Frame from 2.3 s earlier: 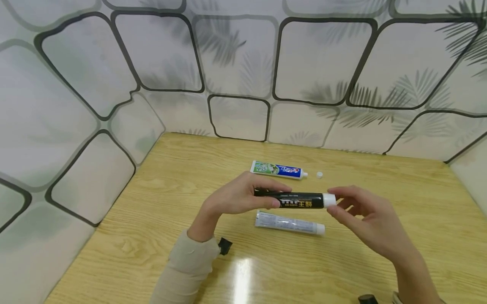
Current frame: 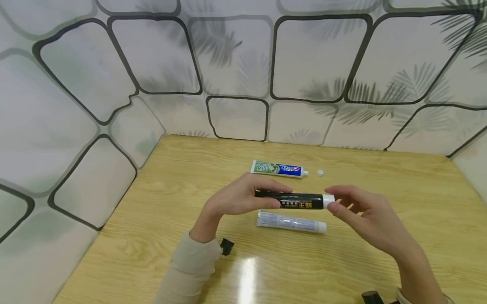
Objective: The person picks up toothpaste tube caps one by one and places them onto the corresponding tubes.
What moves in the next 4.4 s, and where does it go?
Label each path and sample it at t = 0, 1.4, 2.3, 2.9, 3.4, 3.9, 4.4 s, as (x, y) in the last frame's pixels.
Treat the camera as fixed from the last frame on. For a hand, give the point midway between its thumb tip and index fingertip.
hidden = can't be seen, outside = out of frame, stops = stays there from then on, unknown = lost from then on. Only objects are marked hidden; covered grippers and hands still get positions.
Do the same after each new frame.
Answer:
black toothpaste tube: (289, 200) (305, 177) (305, 174) (296, 182) (295, 180) (292, 187) (290, 194)
wide white toothpaste cap: (329, 201) (359, 182) (348, 180) (334, 185) (331, 185) (326, 190) (322, 196)
left hand: (286, 199) (272, 170) (279, 166) (267, 171) (265, 171) (272, 189) (272, 198)
right hand: (326, 200) (352, 179) (342, 176) (331, 182) (327, 186) (326, 191) (323, 198)

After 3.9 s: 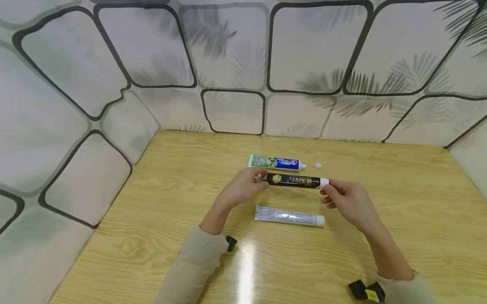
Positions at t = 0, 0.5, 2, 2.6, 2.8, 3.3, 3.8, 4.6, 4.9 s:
black toothpaste tube: (290, 181) (289, 187) (293, 190) (301, 182) (307, 178) stops
wide white toothpaste cap: (324, 183) (320, 189) (319, 195) stops
small white toothpaste cap: (318, 165) (318, 165) (318, 165) (318, 165) (318, 165) (318, 165) (319, 165) (328, 164) (336, 162)
left hand: (269, 183) (270, 193) (271, 191) (269, 188) (261, 175) (270, 155) (275, 163) (279, 170) (275, 164)
right hand: (324, 185) (321, 192) (318, 196) (323, 192) (325, 184) (323, 163) (318, 164) (325, 165) (332, 162)

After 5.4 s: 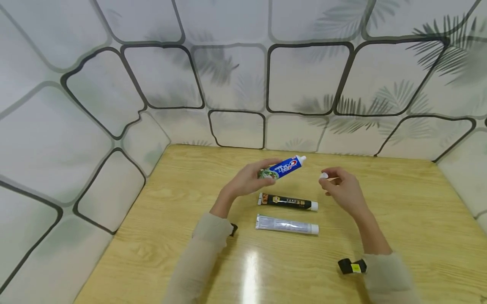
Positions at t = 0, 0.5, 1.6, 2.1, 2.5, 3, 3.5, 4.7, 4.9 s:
blue and green toothpaste tube: (279, 171) (281, 183) (274, 200) (269, 204) (270, 208) (270, 210) (270, 211) (269, 215) (270, 215)
small white toothpaste cap: (323, 177) (323, 179) (324, 187) (317, 196) (313, 200) (312, 202) (310, 203) (310, 209) (310, 209)
left hand: (279, 171) (280, 182) (281, 195) (274, 203) (276, 209) stops
right hand: (320, 176) (319, 178) (321, 188) (312, 198) (313, 202) (309, 205) (308, 205) (307, 211) (308, 212)

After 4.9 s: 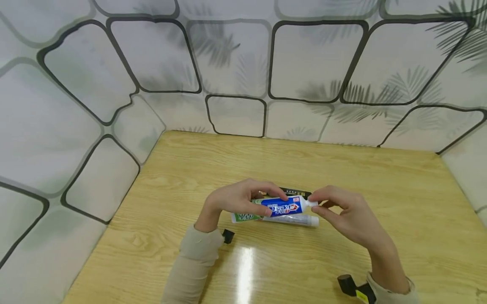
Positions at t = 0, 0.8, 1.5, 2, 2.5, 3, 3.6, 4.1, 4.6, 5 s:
blue and green toothpaste tube: (270, 209) (273, 198) stops
small white toothpaste cap: (313, 203) (313, 193) (311, 194) stops
right hand: (310, 206) (314, 194) (312, 198) (312, 195) (311, 196) stops

